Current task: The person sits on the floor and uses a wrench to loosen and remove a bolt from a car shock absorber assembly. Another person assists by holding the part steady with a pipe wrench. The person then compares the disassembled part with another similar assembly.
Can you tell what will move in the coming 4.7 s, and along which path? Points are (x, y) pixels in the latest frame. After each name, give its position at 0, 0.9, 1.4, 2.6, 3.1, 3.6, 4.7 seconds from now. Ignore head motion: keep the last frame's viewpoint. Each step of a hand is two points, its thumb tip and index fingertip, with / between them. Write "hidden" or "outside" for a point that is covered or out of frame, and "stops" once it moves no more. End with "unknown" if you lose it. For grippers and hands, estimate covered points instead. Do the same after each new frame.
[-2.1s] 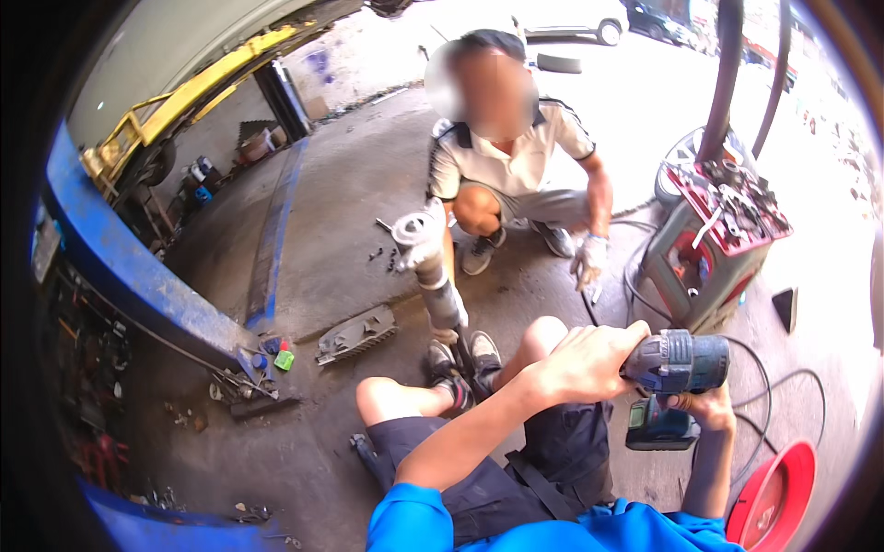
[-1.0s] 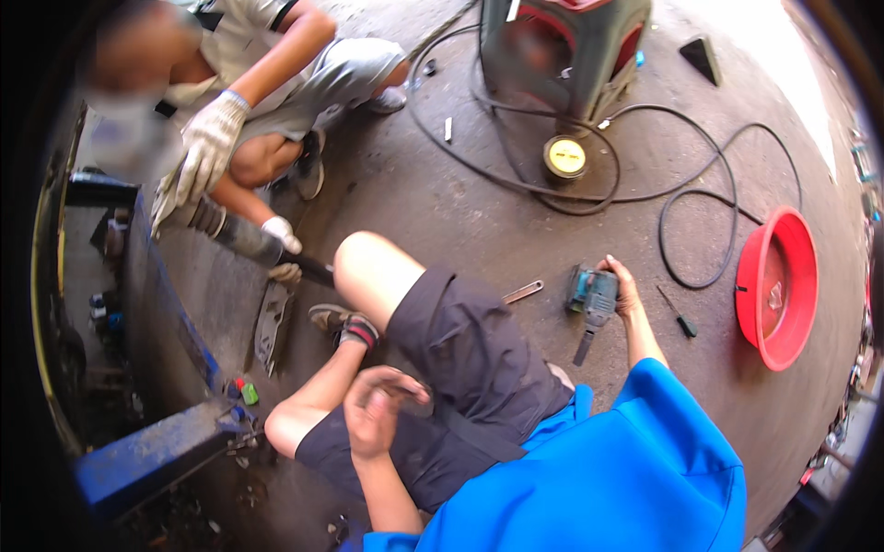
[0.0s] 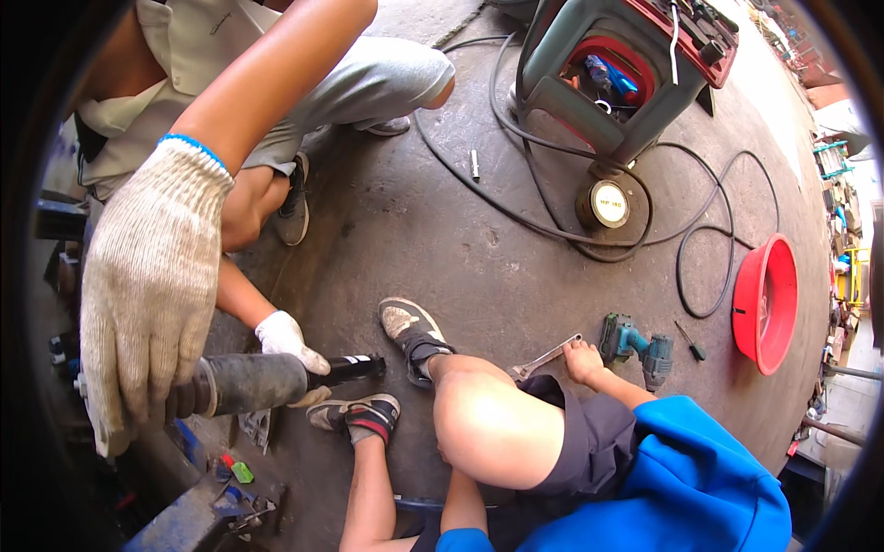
silver combination wrench: (441, 440) (397, 432) (180, 550) hidden hidden hidden hidden
shock absorber with silver top mount: (228, 384) (228, 384) (212, 455) (276, 498) (286, 544) (280, 526) (277, 534)
left hand: (459, 425)/(462, 433) (378, 415)/(382, 411) (151, 515)/(161, 464) outside/(224, 513) outside outside/(230, 537) outside/(224, 540)
right hand: (569, 362)/(569, 351) (543, 366)/(541, 356) (544, 356)/(543, 349) outside outside unknown

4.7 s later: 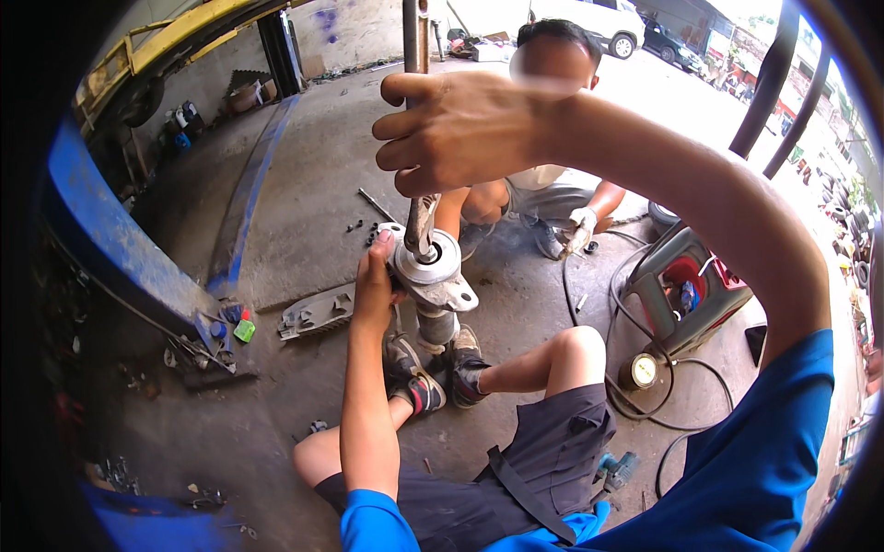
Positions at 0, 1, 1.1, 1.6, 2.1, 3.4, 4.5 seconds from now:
rusty adjustable wrench: (418, 131) (436, 128) (445, 124) (407, 139) (416, 137) (461, 131) (461, 131)
silver combination wrench: hidden (401, 215) (409, 214) (409, 214) (416, 212) (541, 242) (456, 312)
shock absorber with silver top mount: (432, 284) (430, 292) (436, 286) (455, 289) (466, 287) (462, 263) (430, 278)
left hand: (378, 231)/(404, 253) (436, 214)/(438, 197) (447, 205)/(443, 195) (445, 201)/(445, 197) (448, 201)/(446, 195) (383, 243)/(366, 208) (464, 292)/(438, 265)
right hand: (441, 178)/(435, 171) (444, 180)/(449, 180) (440, 163)/(440, 158) (385, 357)/(427, 291) (365, 322)/(378, 302) (501, 225)/(474, 243) (426, 386)/(469, 381)

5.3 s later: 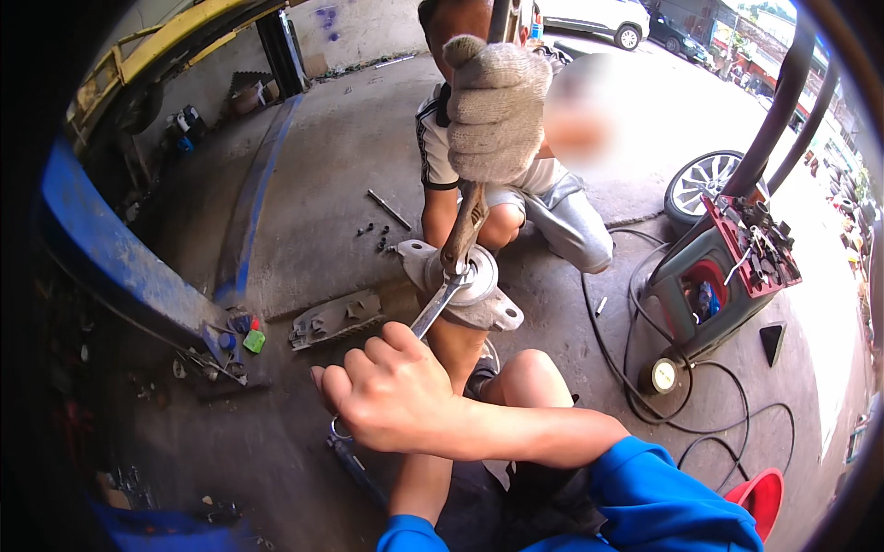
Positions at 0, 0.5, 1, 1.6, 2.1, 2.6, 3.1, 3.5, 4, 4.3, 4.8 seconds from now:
silver combination wrench: (405, 345) (460, 371) (590, 266) (500, 230) (512, 247) (539, 280) (447, 348) (538, 357) (537, 236) (503, 230) (525, 255)
shock absorber with silver top mount: (461, 288) (479, 285) (478, 281) (462, 294) (453, 298) (457, 289) (453, 288) (467, 284) (464, 285) (460, 297) (450, 290)
left hand: (497, 304)/(468, 275) (506, 308)/(460, 269) (504, 302)/(469, 268) (488, 322)/(464, 291) (486, 320)/(453, 289) (487, 308)/(442, 269) (496, 316)/(445, 274) (502, 303)/(451, 263) (491, 315)/(454, 269) (483, 330)/(462, 293) (481, 312)/(452, 280)
right hand: (328, 376)/(369, 395) (384, 459)/(452, 458) (682, 226)/(667, 265) (538, 158)/(550, 183) (572, 180)/(577, 210) (626, 260)/(611, 308) (402, 423)/(433, 429) (580, 467)/(557, 444) (616, 175)/(614, 210) (544, 150)/(555, 181) (603, 208)/(600, 249)

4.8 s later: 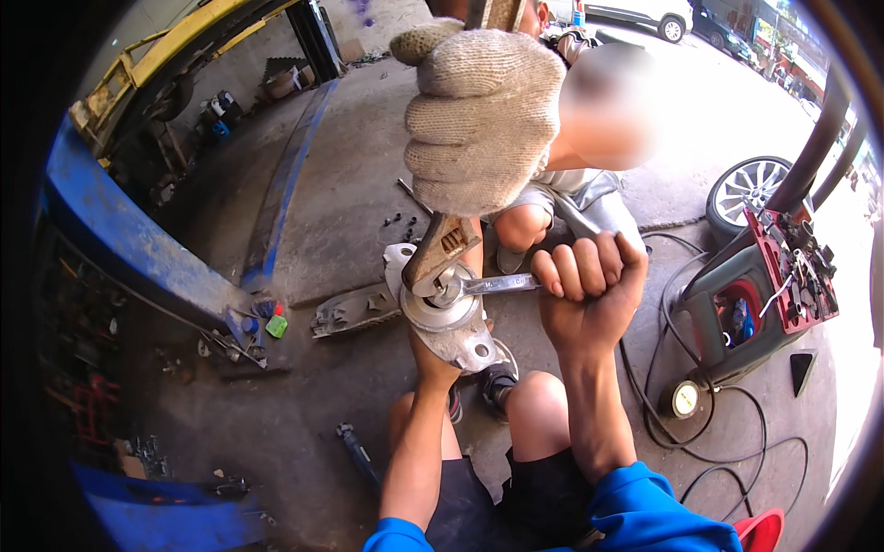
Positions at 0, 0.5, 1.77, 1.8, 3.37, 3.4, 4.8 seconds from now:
silver combination wrench: (525, 283) (424, 391) (519, 251) (515, 249) (433, 392) (428, 397) (481, 234)
left hand: (486, 329)/(454, 295) (477, 326)/(430, 280) (485, 346)/(455, 302) (484, 347)/(455, 303) (480, 330)/(438, 292) (478, 330)/(436, 292) (481, 332)/(463, 304)
right hand: (625, 232)/(616, 282) (394, 469)/(420, 474) (587, 176)/(591, 198) (577, 170)/(584, 193) (390, 490)/(374, 472) (398, 495)/(382, 479) (524, 144)/(524, 163)

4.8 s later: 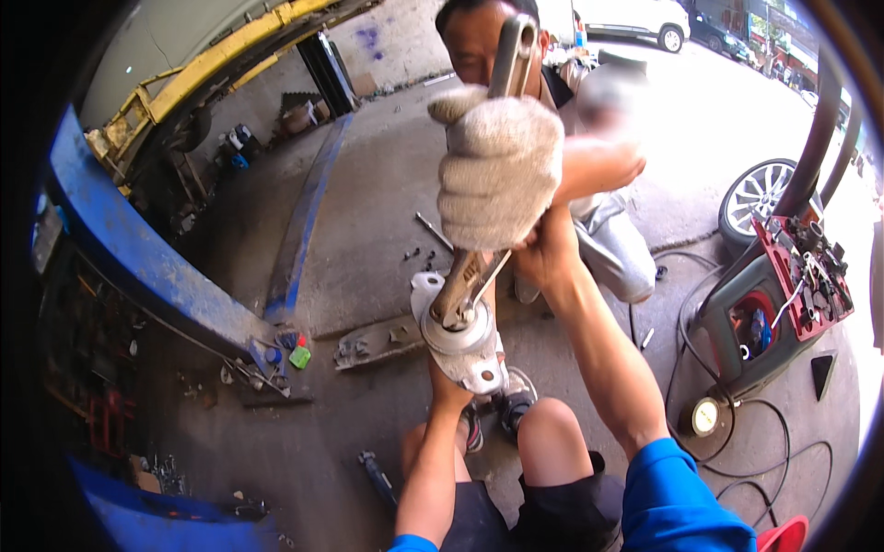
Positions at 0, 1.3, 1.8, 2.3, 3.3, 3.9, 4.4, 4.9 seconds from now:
silver combination wrench: (495, 268) (529, 276) (530, 276) (532, 274) (533, 286) (509, 302) (500, 426) (407, 442)
shock absorber with silver top mount: (459, 335) (487, 327) (487, 327) (491, 329) (459, 340) (442, 339) (449, 345) (465, 352)
left hand: (499, 360)/(481, 333) (514, 350)/(487, 317) (518, 353)/(488, 315) (521, 352)/(489, 313) (494, 359)/(460, 322) (482, 355)/(448, 321) (489, 363)/(450, 326) (504, 365)/(463, 333)
right hand: (531, 180)/(532, 199) (566, 202)/(566, 203) (566, 200)/(568, 201) (566, 198)/(570, 199) (619, 207)/(613, 228) (612, 226)/(604, 260) (621, 461)/(572, 496) (340, 513)/(350, 510)

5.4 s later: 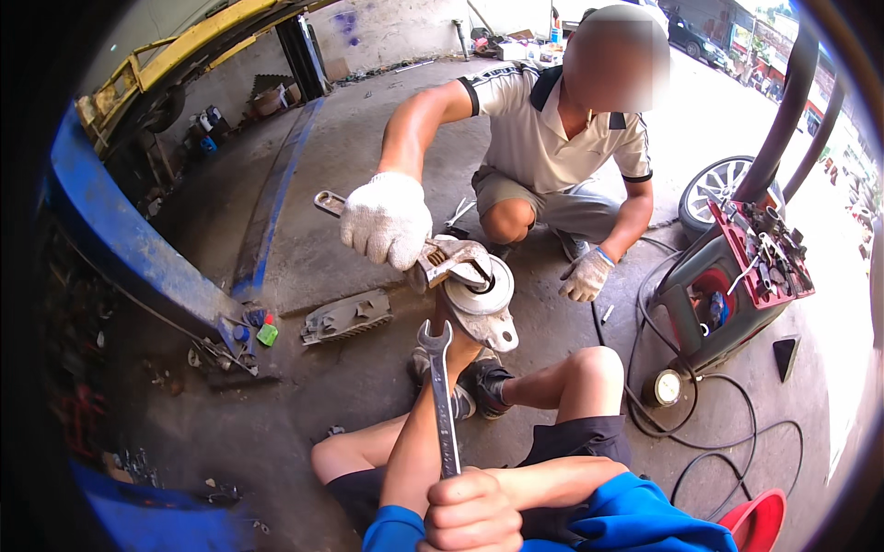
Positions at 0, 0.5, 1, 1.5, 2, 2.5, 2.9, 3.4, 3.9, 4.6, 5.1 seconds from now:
silver combination wrench: (446, 428) (573, 276) (520, 239) (498, 301) (378, 363) (483, 360) (559, 376) (598, 297) (562, 253) (516, 226) (516, 243)
shock absorber with silver top mount: (478, 298) (444, 307) (435, 311) (416, 306) (417, 304) (459, 295) (467, 319) (465, 305) (445, 305) (465, 287) (455, 291)
left hand: (492, 327)/(462, 287) (467, 324)/(456, 303) (470, 326)/(460, 297) (437, 314)/(423, 296) (455, 323)/(429, 293) (491, 320)/(465, 277) (479, 331)/(464, 309) (492, 333)/(466, 293) (477, 331)/(464, 295) (512, 347)/(400, 265) (489, 317)/(406, 259)
right hand: outside/(432, 547) (708, 250)/(677, 290) (604, 169)/(603, 195) (624, 301)/(594, 349) (315, 443)/(341, 447) (474, 481)/(454, 458) (632, 534)/(568, 507) (724, 285)/(688, 325) (670, 206)/(661, 240) (580, 149)/(579, 166) (592, 171)/(586, 183)

